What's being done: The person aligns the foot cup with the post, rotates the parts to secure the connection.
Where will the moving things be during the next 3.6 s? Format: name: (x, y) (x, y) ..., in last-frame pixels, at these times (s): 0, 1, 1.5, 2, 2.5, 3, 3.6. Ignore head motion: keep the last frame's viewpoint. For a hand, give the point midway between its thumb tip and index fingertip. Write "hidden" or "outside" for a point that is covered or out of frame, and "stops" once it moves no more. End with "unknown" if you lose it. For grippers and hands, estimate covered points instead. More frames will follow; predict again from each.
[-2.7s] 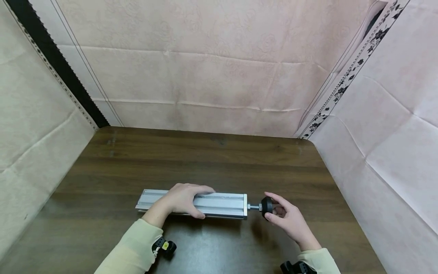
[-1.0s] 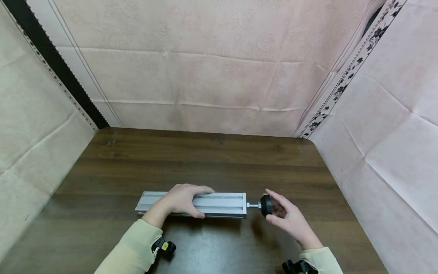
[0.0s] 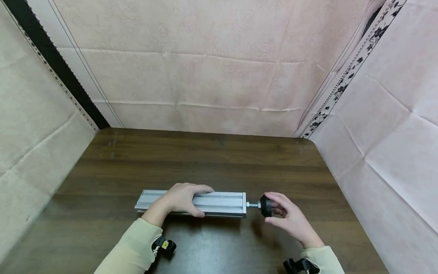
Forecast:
silver aluminum post: (192, 202) (191, 203) (192, 203) (191, 201) (193, 200) (198, 196) (198, 195)
left hand: (208, 203) (208, 202) (209, 203) (208, 201) (210, 199) (213, 197) (214, 196)
right hand: (263, 206) (262, 206) (263, 205) (262, 205) (261, 202) (261, 198) (261, 196)

